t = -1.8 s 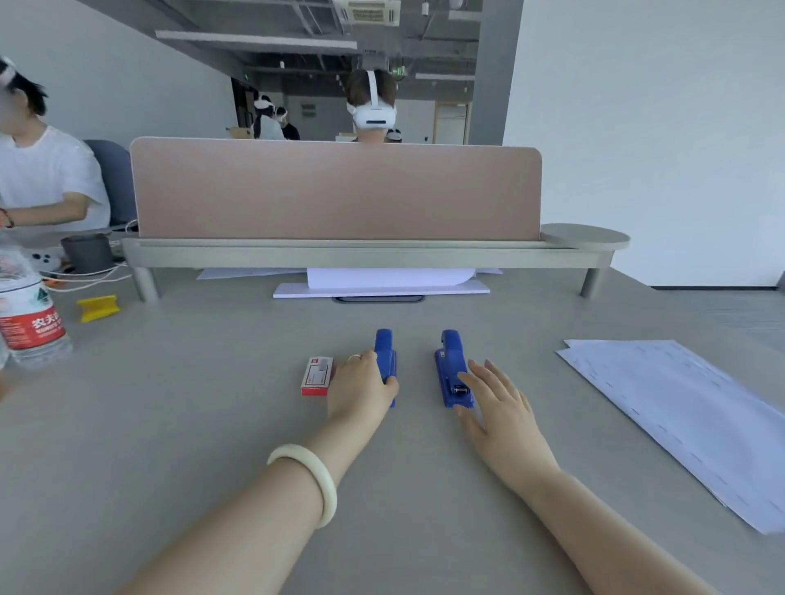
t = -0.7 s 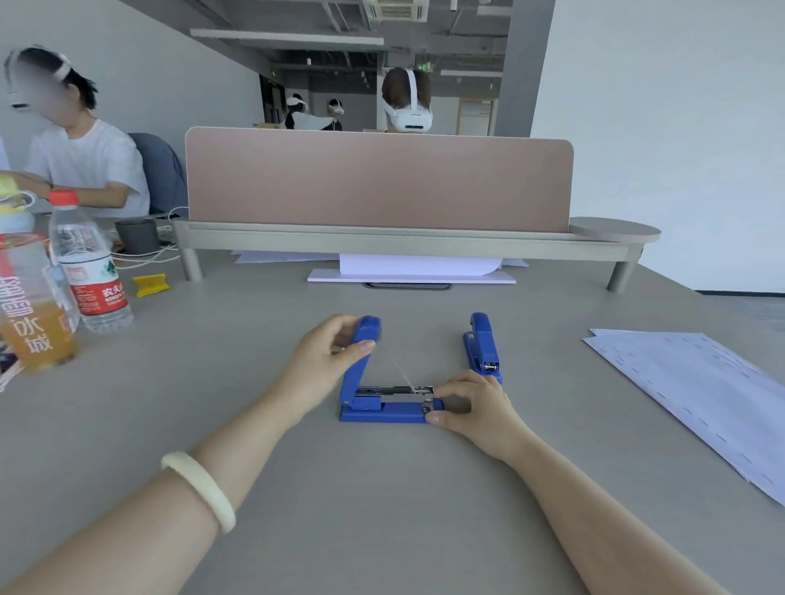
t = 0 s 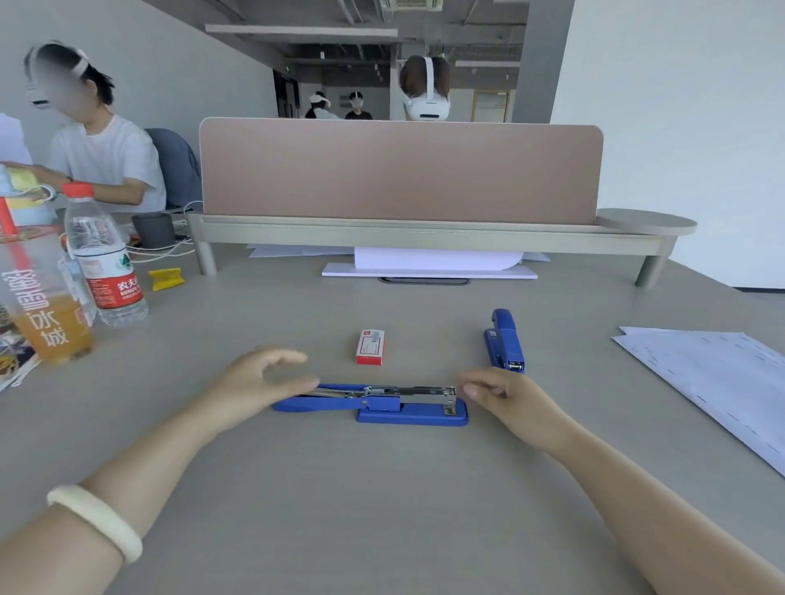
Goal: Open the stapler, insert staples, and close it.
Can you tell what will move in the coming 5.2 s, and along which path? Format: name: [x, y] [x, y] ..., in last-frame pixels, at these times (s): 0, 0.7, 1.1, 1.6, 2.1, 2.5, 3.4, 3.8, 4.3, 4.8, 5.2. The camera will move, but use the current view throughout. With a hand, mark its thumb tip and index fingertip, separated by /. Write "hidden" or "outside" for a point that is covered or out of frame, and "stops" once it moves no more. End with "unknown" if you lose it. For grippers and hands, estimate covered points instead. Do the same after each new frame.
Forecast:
blue stapler: [386, 405] [386, 405] [386, 405] [386, 405] [386, 405] [386, 405] [386, 405] [386, 405] [407, 412] stops
red and white staple box: [370, 346] [388, 349] [402, 357] [397, 355] [399, 356] [400, 357] [417, 354] stops
small strip of staples: hidden hidden hidden hidden hidden [426, 356] [432, 336] [423, 338] [440, 385] [444, 390] hidden
left hand: [317, 381]/[315, 364] [376, 359]/[386, 337] [390, 367]/[410, 345] [386, 368]/[405, 344] [388, 367]/[406, 342] [386, 366]/[405, 340] [433, 337]/[429, 335] [426, 335]/[423, 338] [444, 382]/[438, 381] [446, 390]/[439, 386] [428, 399]/[434, 370]
right hand: [464, 389]/[448, 382] [440, 348]/[428, 336] [424, 364]/[416, 342] [427, 360]/[425, 357] [423, 355]/[423, 356] [429, 371]/[432, 368] [438, 329]/[438, 335] [452, 325]/[450, 337] [450, 422]/[443, 392] [450, 420]/[451, 398] [452, 411]/[442, 373]

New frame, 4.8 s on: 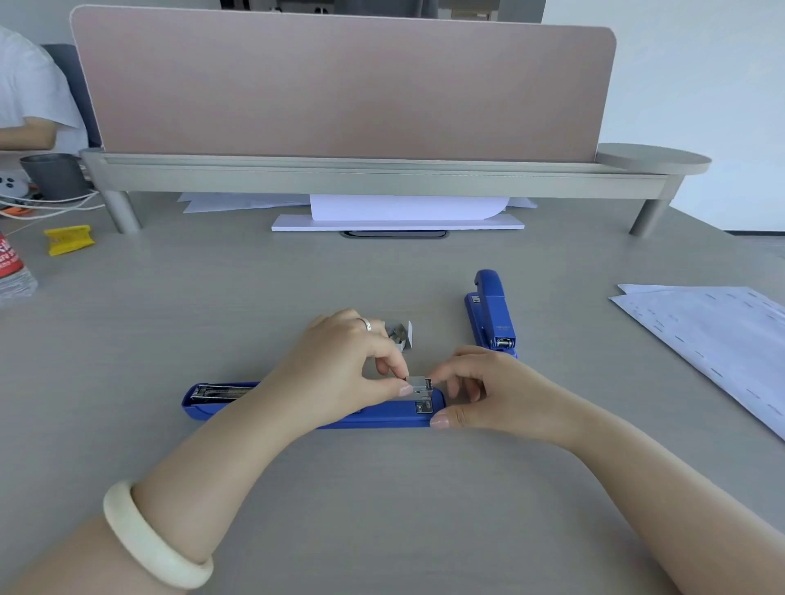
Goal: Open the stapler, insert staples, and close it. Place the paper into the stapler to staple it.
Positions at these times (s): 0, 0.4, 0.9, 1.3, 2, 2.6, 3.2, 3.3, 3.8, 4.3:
blue stapler: [372, 413] [367, 414] [346, 405] [345, 400] [391, 389] [382, 395] stops
white paper with staples: [714, 341] [714, 341] [714, 341] [714, 341] [714, 341] [714, 341] [714, 341] [714, 341] outside outside
left hand: [419, 387]/[411, 379] [396, 399]/[404, 358] [249, 444]/[269, 397] [235, 400]/[244, 371] [395, 386]/[413, 355] [453, 362]/[471, 312] [759, 388]/[752, 349] [753, 385]/[745, 350] [701, 378]/[702, 345] [696, 381]/[694, 340]
right hand: [425, 421]/[426, 394] [427, 410]/[413, 362] [418, 418]/[404, 391] [431, 426]/[428, 399] [432, 421]/[435, 395] [502, 371]/[494, 345] outside outside outside outside

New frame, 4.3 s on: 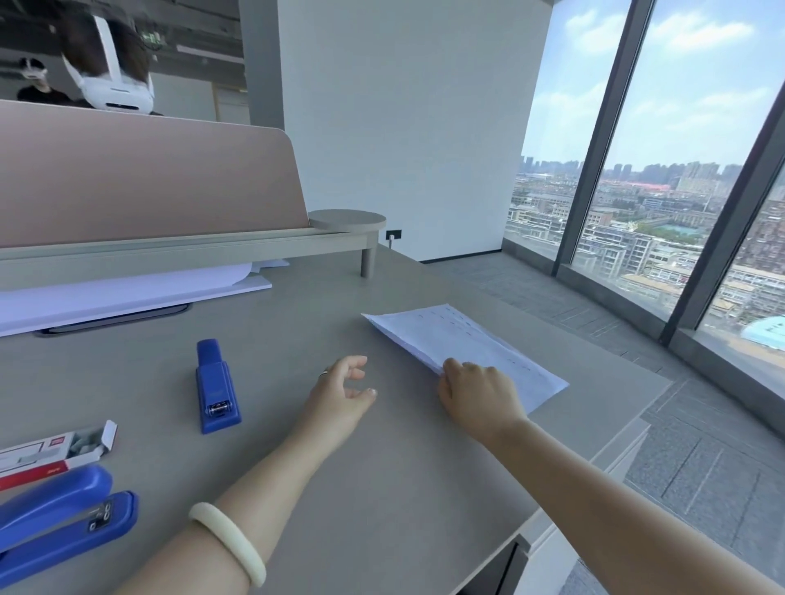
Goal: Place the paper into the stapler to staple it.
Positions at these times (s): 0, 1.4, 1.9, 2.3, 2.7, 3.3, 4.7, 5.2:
blue stapler: [56, 518] [56, 518] [46, 524] [25, 530] [14, 541] [47, 547] outside outside
white paper with staples: [466, 353] [285, 387] [229, 425] [209, 441] [181, 472] [183, 477] [181, 466] [177, 448]
left hand: [369, 387]/[367, 356] [184, 414]/[162, 345] [69, 509]/[65, 499] [70, 506]/[60, 502] [84, 512]/[52, 526] [160, 410]/[157, 378] outside outside
right hand: [452, 374]/[460, 383] [347, 373]/[345, 367] [297, 403]/[292, 390] [285, 417]/[274, 408] [269, 442]/[255, 433] [271, 445]/[252, 438] [266, 440]/[254, 432] [266, 429]/[251, 425]

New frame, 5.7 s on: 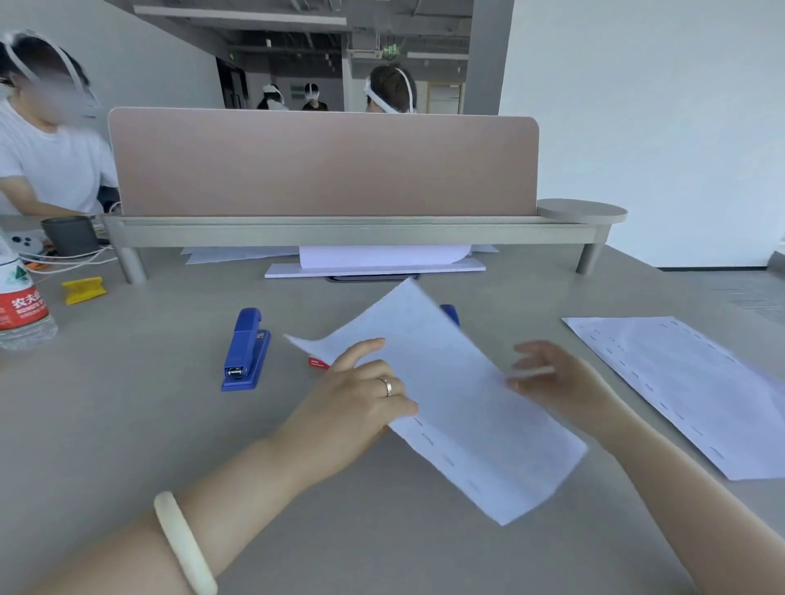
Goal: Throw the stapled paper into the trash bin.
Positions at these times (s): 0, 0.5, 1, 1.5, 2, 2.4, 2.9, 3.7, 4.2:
white paper with staples: [442, 395] [395, 395] [439, 429] [462, 441] [426, 431] [431, 411] [716, 185] hidden outside
left hand: [362, 406]/[407, 413] [404, 424]/[378, 421] [410, 403]/[414, 408] [407, 365]/[423, 358] [397, 366]/[402, 367] [368, 372]/[344, 371] [602, 217]/[602, 195] outside outside
right hand: [505, 382]/[504, 355] [464, 428]/[471, 445] [446, 378]/[444, 392] [466, 333]/[441, 346] [452, 330]/[438, 341] [490, 303]/[539, 321] outside unknown

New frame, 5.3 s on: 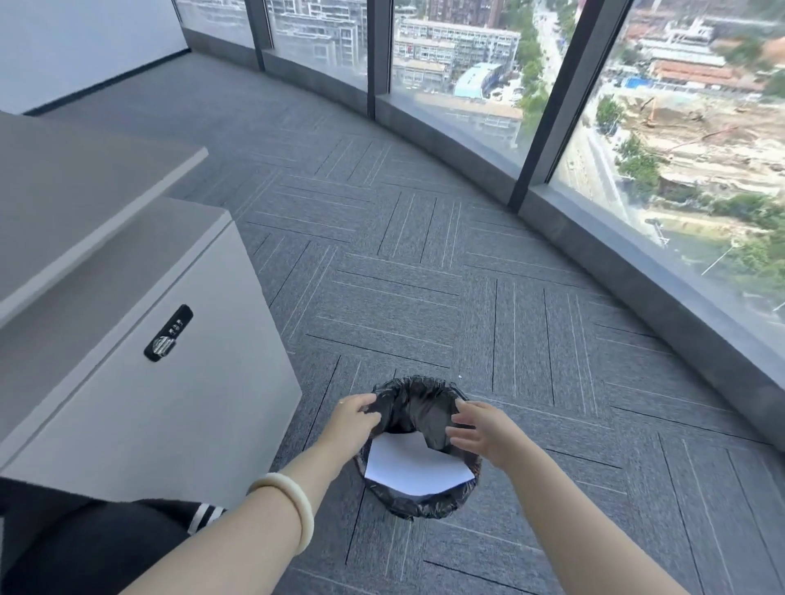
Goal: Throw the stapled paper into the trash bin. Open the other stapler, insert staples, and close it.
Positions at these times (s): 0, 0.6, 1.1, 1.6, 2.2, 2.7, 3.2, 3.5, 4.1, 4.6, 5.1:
right hand: [453, 401]/[454, 406] outside unknown

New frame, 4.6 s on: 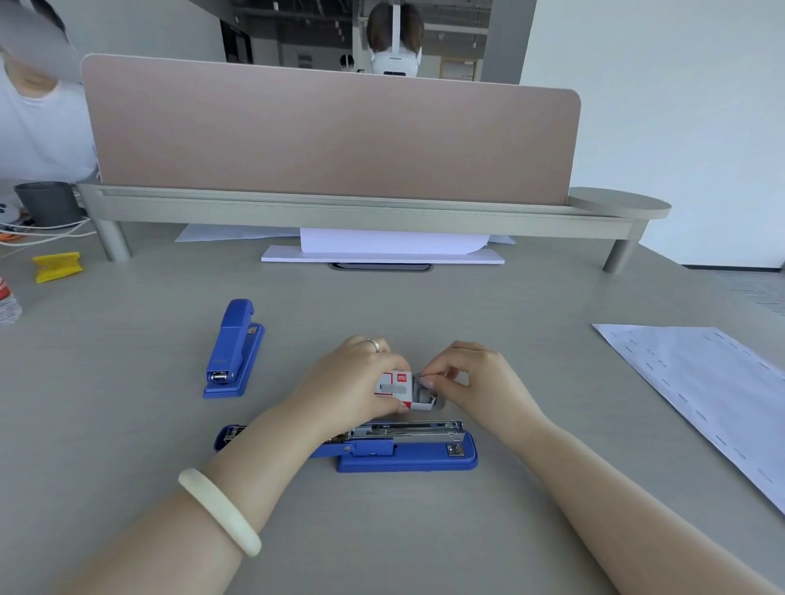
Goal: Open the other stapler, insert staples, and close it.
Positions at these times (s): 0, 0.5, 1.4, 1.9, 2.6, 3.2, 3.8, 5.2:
blue stapler: [380, 448] [380, 448] [380, 448] [380, 448] [393, 457] [394, 450] [372, 445] [381, 440]
red and white staple box: [402, 389] [357, 354] [327, 363] stops
small strip of staples: [421, 377] [436, 348] [437, 353] [433, 411] [452, 429] hidden hidden hidden
left hand: [411, 401]/[414, 367] [378, 358]/[367, 333] [436, 351]/[436, 355] [440, 410]/[425, 406] [459, 428]/[440, 423] [395, 473]/[395, 406] [287, 469]/[290, 437] [380, 398]/[370, 365]
right hand: [426, 380]/[422, 386] [439, 351]/[433, 349] [437, 351]/[424, 346] [478, 427]/[463, 402] [462, 460]/[451, 430] [461, 448]/[443, 400] [467, 451]/[449, 425] [468, 466]/[462, 442]

